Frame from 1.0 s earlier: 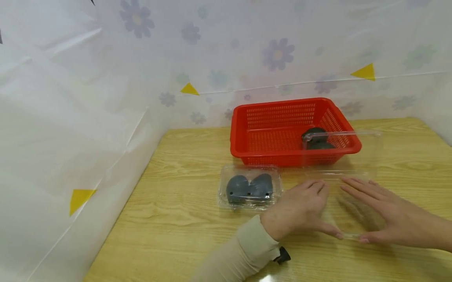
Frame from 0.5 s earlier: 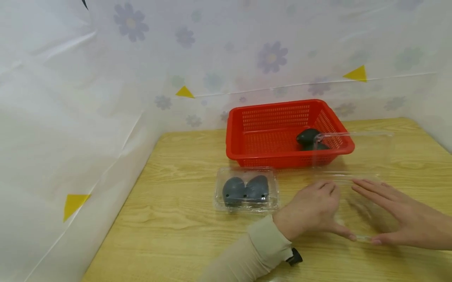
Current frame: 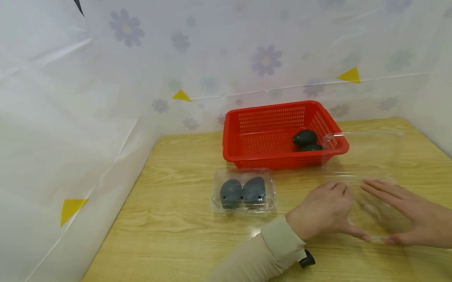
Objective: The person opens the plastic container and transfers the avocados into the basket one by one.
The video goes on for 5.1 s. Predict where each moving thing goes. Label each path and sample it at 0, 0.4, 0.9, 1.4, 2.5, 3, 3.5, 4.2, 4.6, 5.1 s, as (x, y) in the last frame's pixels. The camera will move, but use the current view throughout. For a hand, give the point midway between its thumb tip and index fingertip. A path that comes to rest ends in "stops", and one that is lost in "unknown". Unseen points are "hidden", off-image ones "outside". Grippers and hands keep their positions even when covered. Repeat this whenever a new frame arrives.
clear plastic clamshell container: (369, 192) (384, 191) (395, 190) (401, 188) (401, 190) (395, 184) stops
left hand: (361, 215) (376, 217) (388, 222) (398, 220) (407, 209) (384, 196) (344, 189) (290, 187) (272, 188) (266, 194)
right hand: (372, 212) (387, 212) (398, 209) (409, 207) (409, 198) (404, 179) (389, 168) (342, 187) (307, 194) (276, 196)

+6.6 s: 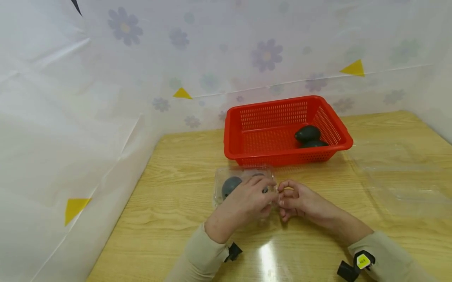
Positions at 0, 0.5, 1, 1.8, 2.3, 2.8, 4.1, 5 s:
left hand: (276, 202) (278, 198) (277, 197) (280, 198) (274, 193) (275, 193) (278, 191) (276, 181)
right hand: (281, 198) (285, 196) (285, 197) (286, 197) stops

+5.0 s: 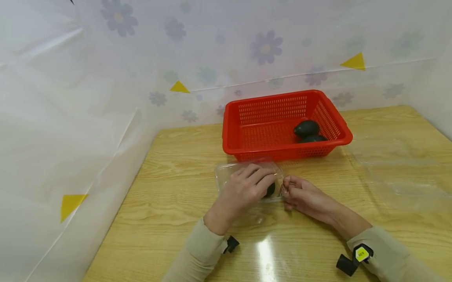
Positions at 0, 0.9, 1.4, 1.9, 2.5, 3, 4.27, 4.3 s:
left hand: (275, 177) (259, 180) (258, 179) (258, 179) (254, 167) (238, 156) (257, 191) (257, 192)
right hand: (289, 192) (291, 191) (292, 191) (292, 192) (291, 191) (290, 192) (291, 208) (291, 208)

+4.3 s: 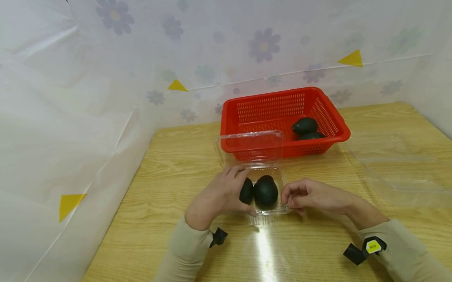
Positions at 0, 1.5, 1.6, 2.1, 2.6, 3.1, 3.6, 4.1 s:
dark green avocado: (266, 192) (262, 193) (262, 192) (263, 190) (264, 183) (272, 174) (291, 156) (303, 131)
left hand: (255, 190) (245, 193) stops
right hand: (290, 206) (263, 197) (264, 198) (264, 197) (267, 187) (277, 177) (296, 156) (303, 131)

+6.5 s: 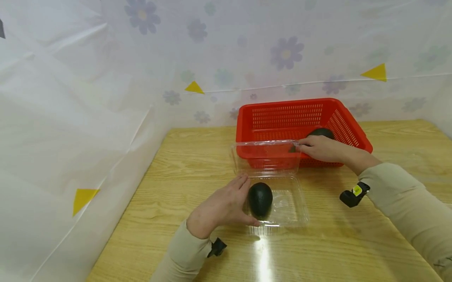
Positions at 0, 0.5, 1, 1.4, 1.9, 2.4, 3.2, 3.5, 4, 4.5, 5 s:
dark green avocado: (260, 200) (260, 200) (260, 200) (260, 200) (260, 200) (260, 200) (262, 201) (265, 200) (269, 205) (272, 206) (274, 201)
right hand: (298, 146) (299, 147) (311, 147) (319, 151) (306, 172) (281, 195) (267, 207) (269, 205) (267, 204) (268, 207) (270, 203)

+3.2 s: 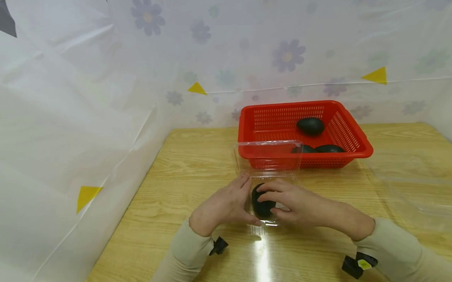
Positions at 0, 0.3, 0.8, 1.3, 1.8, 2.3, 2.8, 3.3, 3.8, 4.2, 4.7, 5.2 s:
dark green avocado: (263, 201) (266, 199) (270, 204) (272, 205) (275, 201) (285, 191) (301, 186) (314, 178) (323, 165) (325, 154) (322, 143) (318, 136)
right hand: (268, 206) (270, 204) (268, 204) (269, 207) (271, 202) (281, 194) (297, 189) (310, 182) (319, 169) (323, 157) (322, 144) (320, 137)

